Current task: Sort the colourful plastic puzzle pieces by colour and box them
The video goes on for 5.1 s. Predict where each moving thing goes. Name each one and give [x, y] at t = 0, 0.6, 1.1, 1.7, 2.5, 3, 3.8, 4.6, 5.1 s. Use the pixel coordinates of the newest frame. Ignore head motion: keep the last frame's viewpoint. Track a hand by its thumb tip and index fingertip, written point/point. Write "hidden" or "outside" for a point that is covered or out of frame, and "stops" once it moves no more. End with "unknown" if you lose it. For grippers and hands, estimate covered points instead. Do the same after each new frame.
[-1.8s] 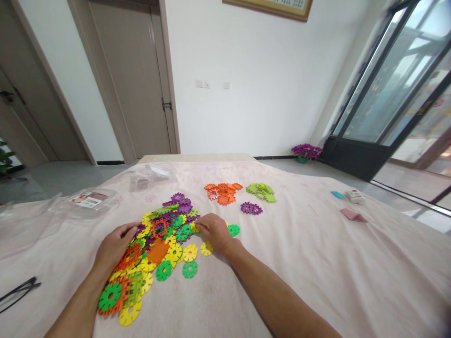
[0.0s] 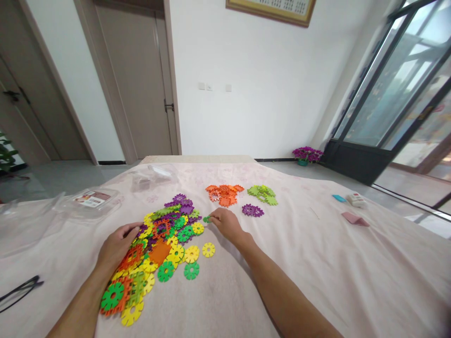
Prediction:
green snowflake disc: [207, 220] [235, 229] [235, 229] [235, 229] [235, 229] [235, 229] hidden hidden hidden
yellow snowflake disc: [198, 228] [198, 228] [198, 228] [198, 228] [197, 226] [197, 226] [197, 226] [199, 225] [219, 214]
green snowflake disc: hidden hidden hidden [197, 235] [198, 234] [195, 232] [234, 231] stops
right hand: [211, 219]/[208, 221] [228, 213]/[225, 215] [200, 236]/[200, 233] [200, 237]/[204, 236] [211, 229]/[210, 230] [198, 240]/[199, 236] [231, 216]/[224, 217] [199, 229]/[202, 222] [222, 212]/[220, 211]

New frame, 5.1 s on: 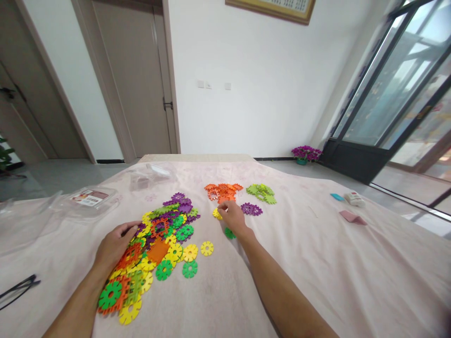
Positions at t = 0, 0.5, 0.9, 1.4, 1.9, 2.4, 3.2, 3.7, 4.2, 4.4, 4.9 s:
yellow snowflake disc: [207, 248] [206, 249] [213, 226] [219, 214] [219, 214] hidden hidden hidden hidden hidden hidden
yellow snowflake disc: [190, 252] [190, 252] [190, 252] [190, 252] [190, 253] [221, 212] stops
green snowflake disc: [190, 269] [190, 269] [190, 269] [190, 269] [190, 269] [190, 269] [196, 248] [229, 229] stops
right hand: [221, 211]/[219, 210] [210, 258]/[209, 244] [216, 224]/[215, 222] [200, 240]/[199, 235] [193, 260]/[192, 245] [221, 213]/[222, 206] [193, 265]/[194, 259] [230, 216]/[228, 218] [189, 238]/[182, 226] [184, 243]/[179, 236] [185, 242]/[186, 241]

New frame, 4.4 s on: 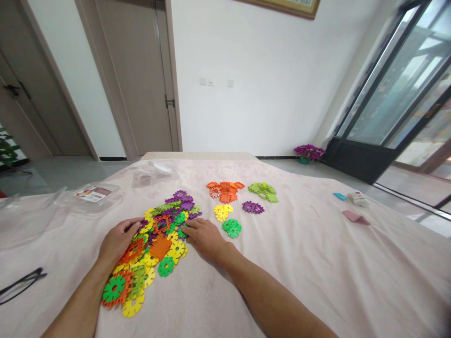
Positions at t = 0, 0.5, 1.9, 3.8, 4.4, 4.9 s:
green snowflake disc: [183, 232] [183, 233] [227, 228] hidden hidden hidden
heap of mixed-colour puzzle pieces: [153, 245] [153, 245] [153, 245] hidden [165, 225] [164, 223]
right hand: [185, 240]/[181, 233] [186, 238]/[188, 238] [231, 209]/[225, 209] [211, 217]/[204, 215] [203, 227]/[195, 218] [197, 235]/[195, 219]

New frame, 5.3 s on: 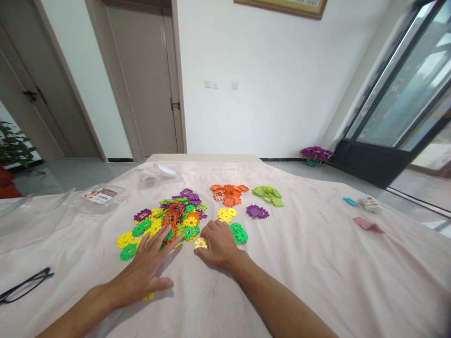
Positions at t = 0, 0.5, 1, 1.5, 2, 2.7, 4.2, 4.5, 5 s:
yellow snowflake disc: [201, 244] [213, 222] [224, 218] [223, 220] hidden hidden hidden hidden hidden
yellow snowflake disc: [190, 222] [190, 222] [190, 222] [190, 222] [196, 218] [203, 218] [223, 214] [223, 214] [221, 207]
green snowflake disc: hidden [191, 233] [191, 233] [191, 233] [191, 233] [191, 233] [228, 232] stops
left hand: [171, 282]/[180, 240] [175, 234]/[178, 215] [130, 217]/[129, 212] [143, 218]/[143, 214] [144, 219]/[145, 214] stops
right hand: [196, 251]/[203, 239] [213, 220]/[212, 217] [229, 207]/[229, 212] [223, 205]/[221, 202] [199, 225]/[195, 221] [207, 220]/[202, 217] [230, 225]/[228, 227] [227, 225]/[230, 231] [223, 216]/[219, 217]

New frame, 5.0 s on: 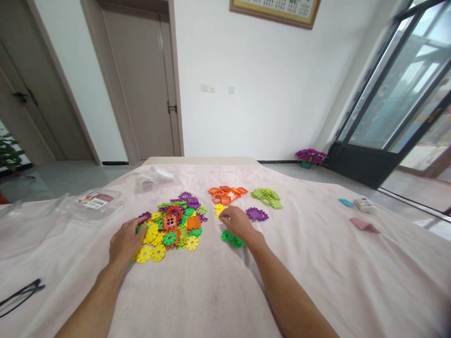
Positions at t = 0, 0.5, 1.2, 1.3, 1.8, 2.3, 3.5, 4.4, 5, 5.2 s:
green snowflake disc: [196, 232] [195, 233] [204, 230] [211, 227] [228, 233] [228, 233] hidden hidden hidden hidden
orange toothed square piece: [194, 223] [194, 223] [194, 223] [194, 223] [194, 223] [193, 221] [209, 217] [224, 199] stops
right hand: [223, 219]/[219, 220] [200, 239]/[197, 236] [207, 226]/[202, 226] [214, 221]/[208, 221] [219, 220]/[212, 215] [193, 230]/[190, 226] [218, 219]/[211, 211] [212, 215]/[208, 208] [180, 216]/[180, 207] [184, 217]/[180, 217]

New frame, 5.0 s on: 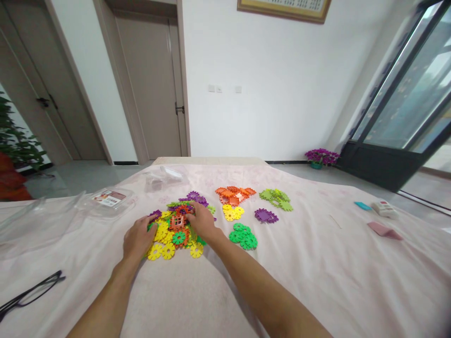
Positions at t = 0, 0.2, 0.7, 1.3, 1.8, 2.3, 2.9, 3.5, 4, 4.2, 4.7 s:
orange toothed ring piece: [184, 212] [185, 214] [215, 198] [224, 196] hidden hidden hidden hidden hidden hidden hidden
orange window-shaped piece: [178, 223] [178, 223] [178, 223] [178, 223] [184, 221] [221, 198] [224, 196] hidden hidden hidden hidden
lime green toothed piece: hidden hidden hidden hidden hidden [188, 233] [188, 233] [195, 218] [253, 203] [265, 204] hidden
right hand: [189, 216]/[189, 207] [193, 217]/[189, 217] [217, 202]/[219, 201] [192, 224]/[193, 226] [189, 221]/[191, 219] [217, 199]/[220, 199] [192, 231]/[192, 233] [200, 219]/[197, 212] [257, 204]/[256, 204] [268, 205]/[265, 204] unknown

